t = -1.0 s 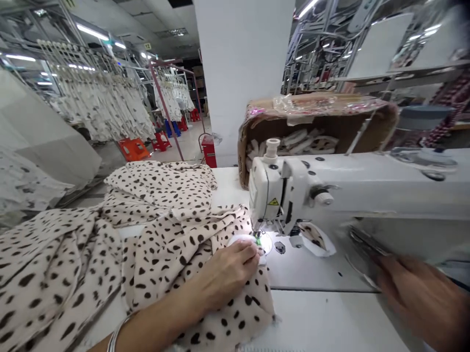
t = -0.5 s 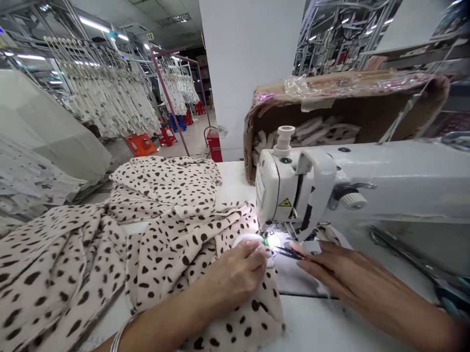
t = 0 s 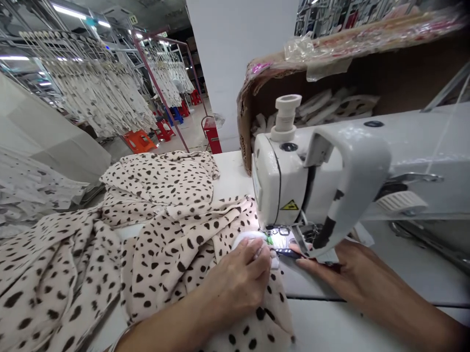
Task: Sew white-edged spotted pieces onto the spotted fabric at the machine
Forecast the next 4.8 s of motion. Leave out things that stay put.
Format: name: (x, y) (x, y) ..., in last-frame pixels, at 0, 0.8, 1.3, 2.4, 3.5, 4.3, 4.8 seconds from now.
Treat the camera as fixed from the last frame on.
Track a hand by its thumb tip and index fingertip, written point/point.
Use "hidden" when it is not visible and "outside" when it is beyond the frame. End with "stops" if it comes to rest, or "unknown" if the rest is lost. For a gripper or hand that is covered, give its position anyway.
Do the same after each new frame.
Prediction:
beige spotted fabric hood: (198, 264) (195, 259) (194, 260) (192, 262) (191, 254) (186, 257) (193, 298)
white-edged spotted ear piece: (255, 245) (252, 238) (252, 237) (250, 233) (247, 224) (246, 222) (239, 259)
red thread snips: (303, 254) (300, 251) (309, 255) (307, 256) (330, 249) (327, 247) (339, 252)
left hand: (266, 269)/(274, 257) (267, 253)/(265, 256) (265, 256)/(271, 259) (263, 251)/(271, 259) (259, 240)/(264, 256) (252, 243)/(264, 248) (231, 251)/(249, 235)

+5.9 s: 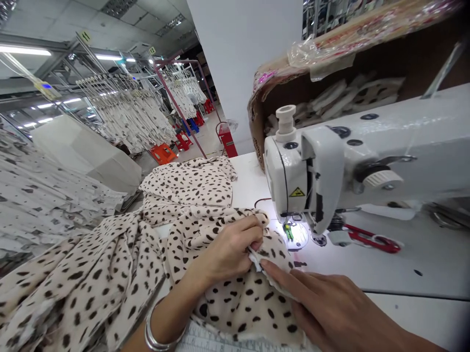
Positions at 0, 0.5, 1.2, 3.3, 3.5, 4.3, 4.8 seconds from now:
beige spotted fabric hood: (236, 291) (231, 291) (222, 278) (241, 265) (236, 263) (227, 270) (227, 270)
white-edged spotted ear piece: (270, 268) (267, 260) (248, 235) (243, 213) stops
white-edged spotted ear piece: (389, 210) (389, 210) (389, 210) (401, 210) (387, 208) (291, 271) (288, 279)
left hand: (247, 248)/(251, 251) (247, 253)/(243, 246) (253, 230)/(254, 221) (272, 285)/(306, 291) (283, 296)/(312, 309) (299, 276)/(299, 260) (297, 259)/(293, 266)
right hand: (304, 292)/(267, 267) (304, 285)/(280, 274) (260, 335)/(243, 305) (398, 216)/(383, 213) (377, 199)/(375, 193) (297, 278)/(292, 271) (299, 273)/(286, 253)

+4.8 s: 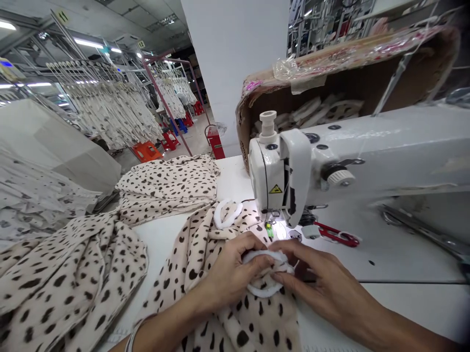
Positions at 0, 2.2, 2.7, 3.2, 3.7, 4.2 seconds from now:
beige spotted fabric hood: (209, 269) (231, 280) (231, 287) (231, 280) (222, 287) (216, 266)
white-edged spotted ear piece: (266, 272) (273, 257) (273, 257) (273, 258) (266, 258) (268, 248)
left hand: (275, 255)/(271, 261) (274, 255)/(268, 259) (275, 254)/(268, 256) (273, 254)/(266, 259) (272, 253)/(264, 255) (271, 267)/(280, 263)

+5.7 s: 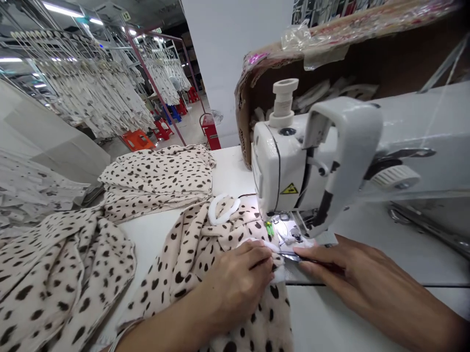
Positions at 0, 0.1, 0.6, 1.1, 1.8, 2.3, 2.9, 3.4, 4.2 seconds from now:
beige spotted fabric hood: (206, 269) (206, 268) (210, 264) (211, 279) (207, 269) (211, 270) (213, 277) (211, 292) (212, 305)
white-edged spotted ear piece: (267, 258) (267, 256) (267, 243) (266, 241) (263, 239) (261, 232) (259, 229) (252, 220) (249, 220)
red thread snips: (303, 258) (302, 257) (299, 242) (297, 242) (310, 249) (300, 239) (302, 245) (308, 245) (317, 246)
left hand: (273, 269)/(280, 265) (273, 265)/(280, 262) (273, 247)/(271, 247) (274, 247)/(274, 247) (261, 252)/(277, 246) (253, 240)/(272, 241) (276, 251)/(275, 249) (265, 235)/(267, 245) (258, 233)/(267, 237)
right hand: (301, 260)/(298, 263) (301, 256)/(294, 256) (307, 235)/(311, 254) (302, 235)/(301, 246) (297, 241)/(311, 259) (299, 232)/(311, 247) (296, 241)/(311, 257) unknown

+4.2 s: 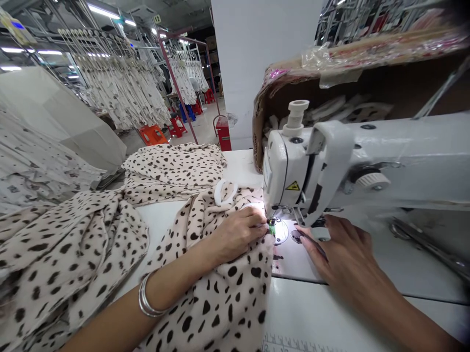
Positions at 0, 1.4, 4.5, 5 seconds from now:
beige spotted fabric hood: (214, 282) (222, 309) outside outside
white-edged spotted ear piece: (255, 215) (239, 254) hidden hidden
red thread snips: (314, 244) (340, 240) stops
left hand: (262, 227)/(269, 233) (218, 260)/(224, 255) outside outside/(185, 349)
right hand: (311, 237)/(307, 239) (263, 268)/(267, 274) unknown

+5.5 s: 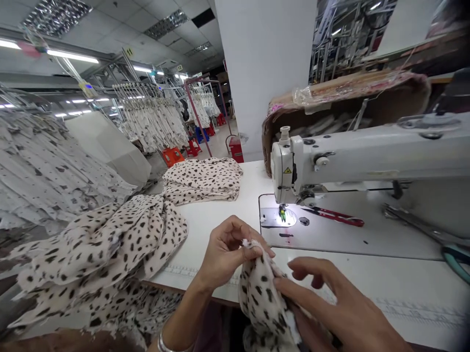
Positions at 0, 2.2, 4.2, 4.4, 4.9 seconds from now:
beige spotted fabric hood: (264, 298) (238, 278) (298, 322) (286, 313) (279, 315)
white-edged spotted ear piece: hidden hidden hidden (375, 351) (346, 319)
white-edged spotted ear piece: hidden hidden (219, 319) (208, 303) (219, 292)
left hand: (265, 249)/(248, 242) (253, 208)/(255, 212) (288, 347)/(269, 274) (255, 332)/(252, 270) (217, 284)/(235, 275)
right hand: (304, 300)/(275, 276) (241, 265)/(259, 240) unknown

